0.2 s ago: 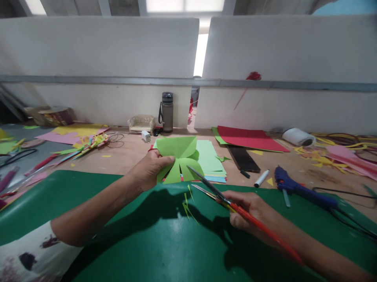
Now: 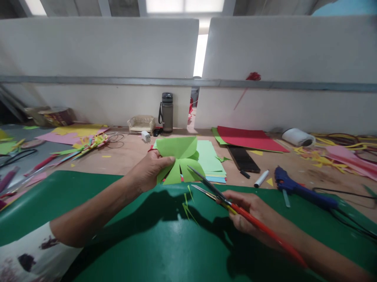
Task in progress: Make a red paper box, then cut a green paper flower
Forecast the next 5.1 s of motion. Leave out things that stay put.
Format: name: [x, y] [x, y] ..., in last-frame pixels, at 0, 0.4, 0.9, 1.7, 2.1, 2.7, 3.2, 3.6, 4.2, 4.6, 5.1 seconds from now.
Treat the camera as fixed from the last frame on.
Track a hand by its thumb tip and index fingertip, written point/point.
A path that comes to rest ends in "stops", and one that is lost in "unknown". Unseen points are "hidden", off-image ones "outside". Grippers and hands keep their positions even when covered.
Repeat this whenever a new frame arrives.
green paper flower cutout: [178, 159] [182, 164] [183, 164] [182, 164] [183, 165] [178, 157] [190, 170] [195, 178] [196, 186] [193, 182] [179, 181]
scissors with red and yellow handles: [230, 206] [230, 208] [230, 208] [230, 207] [230, 208] [233, 207] [248, 182] [241, 180] [239, 187] [241, 184] [203, 207]
left hand: [182, 162]/[184, 154] [185, 165]/[185, 158] [188, 166]/[186, 160] [187, 166]/[187, 160] [187, 166]/[186, 159] [182, 158]/[184, 150] [195, 175]/[194, 160] [197, 180]/[191, 183] [195, 189]/[196, 185] [192, 183]/[194, 176] [176, 182]/[177, 182]
right hand: [224, 220]/[219, 211] [223, 223]/[217, 213] [228, 217]/[225, 220] [225, 217]/[224, 220] [224, 223]/[223, 221] [228, 229]/[223, 214] [227, 187]/[227, 163] [218, 193]/[221, 169] [215, 207]/[217, 171] [217, 193]/[223, 169] [206, 211]/[199, 196]

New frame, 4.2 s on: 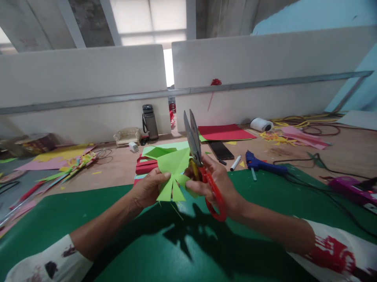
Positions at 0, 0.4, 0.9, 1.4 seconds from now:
green paper flower cutout: [174, 174] [172, 172] [162, 174] [164, 187]
scissors with red and yellow handles: [200, 166] [203, 164] [189, 195] [182, 211]
left hand: [174, 176]/[177, 175] [171, 173]/[175, 169] [159, 175]/[161, 176] [163, 187]/[166, 190]
right hand: [185, 183]/[186, 159] [186, 174]/[192, 157] [191, 197]/[186, 187] [179, 211]/[174, 196]

